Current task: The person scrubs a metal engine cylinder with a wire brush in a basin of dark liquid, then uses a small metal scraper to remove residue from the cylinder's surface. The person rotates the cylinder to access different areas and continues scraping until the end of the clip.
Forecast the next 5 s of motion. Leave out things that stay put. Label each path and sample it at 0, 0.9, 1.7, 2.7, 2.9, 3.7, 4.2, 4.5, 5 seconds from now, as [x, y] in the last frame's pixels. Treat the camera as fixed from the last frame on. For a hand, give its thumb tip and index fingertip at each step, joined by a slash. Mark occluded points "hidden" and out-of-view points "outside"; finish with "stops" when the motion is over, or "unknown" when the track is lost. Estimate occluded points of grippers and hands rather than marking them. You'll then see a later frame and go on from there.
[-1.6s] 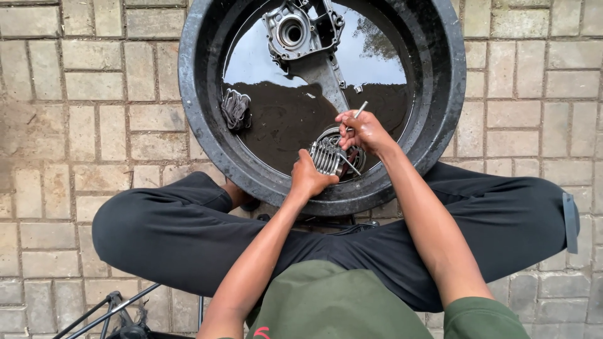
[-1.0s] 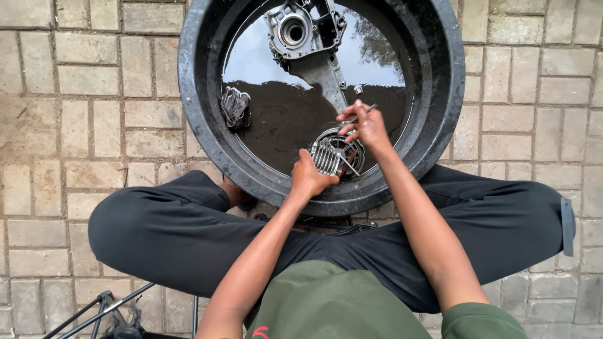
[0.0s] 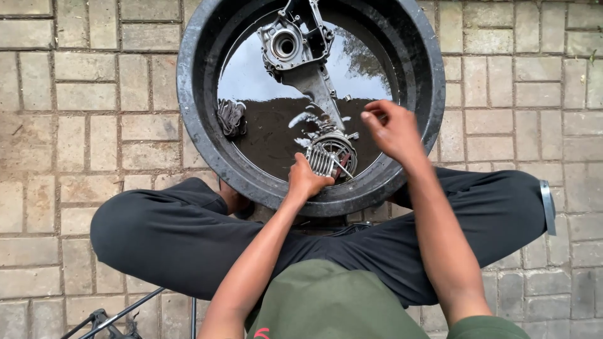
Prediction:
flat metal scraper blade: [548, 207] [562, 188] [337, 158] hidden hidden [341, 164] [337, 168] [335, 168] [342, 158]
left hand: [334, 182]/[305, 163] [332, 177]/[303, 165] [331, 183]/[302, 164] [333, 186]/[307, 165] [333, 183]/[308, 163] [328, 182]/[304, 163] [329, 184]/[304, 164] [326, 183]/[303, 164] [317, 178]/[300, 162]
right hand: [366, 114]/[365, 108] [565, 194]/[564, 194] [342, 164]/[342, 165] [332, 158]/[328, 161] [333, 155]/[330, 157] [348, 165]/[350, 168] [342, 171]/[345, 175] [342, 172]/[344, 174] [341, 166]/[345, 168]

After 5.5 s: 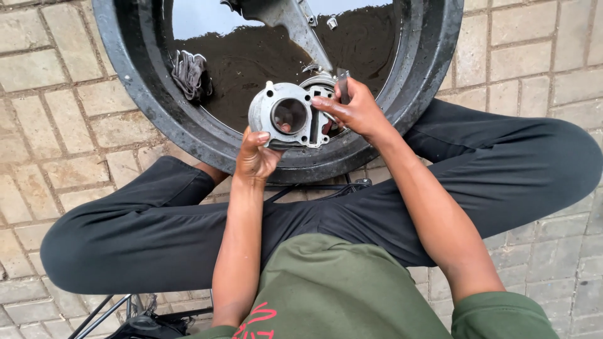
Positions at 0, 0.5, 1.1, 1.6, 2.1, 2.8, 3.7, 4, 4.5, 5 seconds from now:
finned metal engine cylinder: [287, 116] [296, 121] [288, 105] [252, 6] [223, 47] [230, 31] [299, 24] outside outside outside
flat metal scraper blade: [343, 87] [347, 88] [356, 91] outside [344, 15] [322, 69] hidden hidden hidden hidden
left hand: [270, 135]/[272, 111] [268, 137]/[284, 118] [301, 125]/[277, 97] [174, 77]/outside [133, 54]/outside [173, 56]/[195, 3] [200, 83]/[266, 11] [136, 71]/[252, 3] [241, 113]/[288, 64] [290, 95]/[301, 80]
right hand: [315, 101]/[339, 98] [314, 103]/[341, 97] [318, 103]/[348, 94] [323, 10]/outside [291, 64]/[332, 49] [314, 77]/[315, 67] [350, 55]/[315, 23] [452, 26]/outside [490, 46]/outside [480, 32]/outside

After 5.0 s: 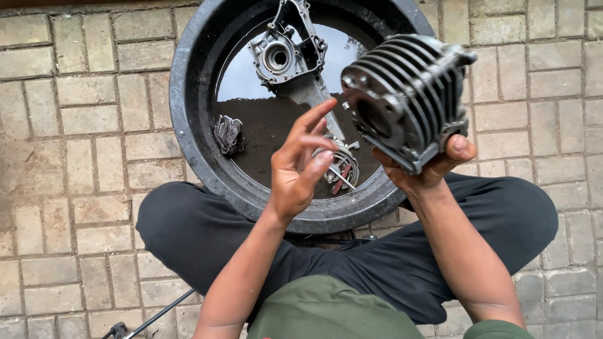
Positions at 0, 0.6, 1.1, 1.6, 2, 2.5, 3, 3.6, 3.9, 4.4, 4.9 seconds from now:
finned metal engine cylinder: [405, 99] [300, 131] [291, 133] [284, 137] [277, 136] [282, 135] [285, 133] [288, 134] [290, 136] [290, 134] [287, 129]
flat metal scraper blade: hidden [356, 132] [396, 116] [421, 125] [424, 130] [425, 132] [375, 124] [347, 159] [331, 180] [347, 158] [372, 147]
left hand: [332, 157]/[339, 148] [291, 145]/[322, 125] [286, 171]/[306, 172] [250, 166]/[275, 119] [237, 161]/[266, 115] [244, 158]/[271, 116] [252, 158]/[277, 110] [262, 164]/[278, 115] [262, 163]/[281, 118] [262, 159]/[282, 123] [260, 151]/[282, 120]
right hand: [457, 129]/[404, 77] [339, 143]/[336, 133] [415, 98]/[383, 70] [444, 105]/[413, 63] [443, 105]/[415, 62] [443, 105]/[415, 64] [371, 127]/[352, 118] [335, 179]/[326, 157] [336, 182]/[326, 166] [350, 166]/[346, 154] [388, 139]/[390, 139]

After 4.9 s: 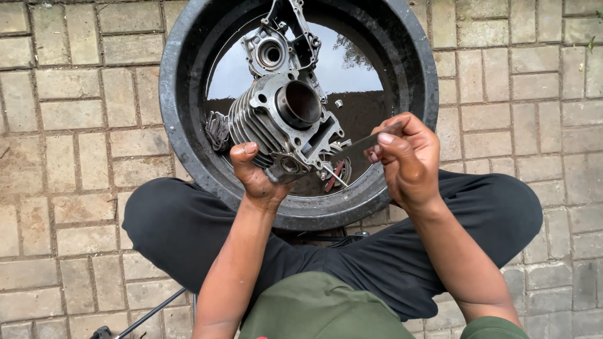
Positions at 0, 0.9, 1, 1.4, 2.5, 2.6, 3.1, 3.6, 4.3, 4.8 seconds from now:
finned metal engine cylinder: [283, 124] [281, 121] [278, 121] [266, 120] [275, 122] [276, 121] [276, 122] [278, 122] stops
flat metal scraper blade: [367, 142] [357, 130] [363, 128] [385, 87] [331, 136] [331, 135] [327, 137] [329, 137] [338, 131] [327, 147]
left hand: [255, 146]/[277, 115] [248, 142]/[272, 107] [245, 141]/[272, 103] [228, 127]/[275, 92] [272, 126]/[258, 117] [271, 128]/[253, 122] [276, 123]/[249, 120] [279, 124]/[246, 119] [277, 127]/[235, 129] [280, 130]/[251, 122]
right hand: [384, 134]/[386, 134] [354, 135]/[367, 106] [356, 135]/[364, 104] [401, 114]/[395, 92] [340, 145]/[334, 144] [341, 144]/[333, 144] [336, 147]/[327, 150] [336, 147]/[327, 150] [347, 141]/[337, 136] [333, 149]/[331, 165]

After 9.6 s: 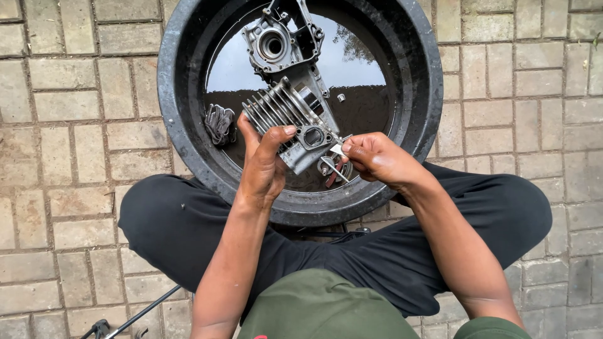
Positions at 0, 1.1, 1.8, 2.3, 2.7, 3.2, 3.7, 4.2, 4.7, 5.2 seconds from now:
finned metal engine cylinder: [291, 125] [292, 125] [289, 128] [281, 127] [279, 124] [279, 124] [278, 125] [283, 125] [277, 126] [273, 121]
flat metal scraper blade: [339, 150] [339, 151] [345, 147] [341, 144] [326, 154] [323, 149] [329, 145] [331, 146] [336, 137] [323, 156]
left hand: [285, 136]/[258, 116] [289, 134]/[260, 113] [279, 138]/[256, 116] [275, 140]/[251, 121] [278, 138]/[254, 120] [278, 134]/[251, 118] [276, 131]/[246, 114] [279, 133]/[250, 117] [267, 130]/[255, 121] [243, 122]/[268, 107]
right hand: [342, 146]/[346, 160] [344, 150]/[348, 163] [353, 145]/[356, 158] [351, 157]/[346, 160] [327, 162]/[329, 148] [327, 153]/[330, 149] [333, 151]/[331, 143] [331, 151]/[334, 145] [343, 143]/[345, 138] [336, 157]/[326, 156]

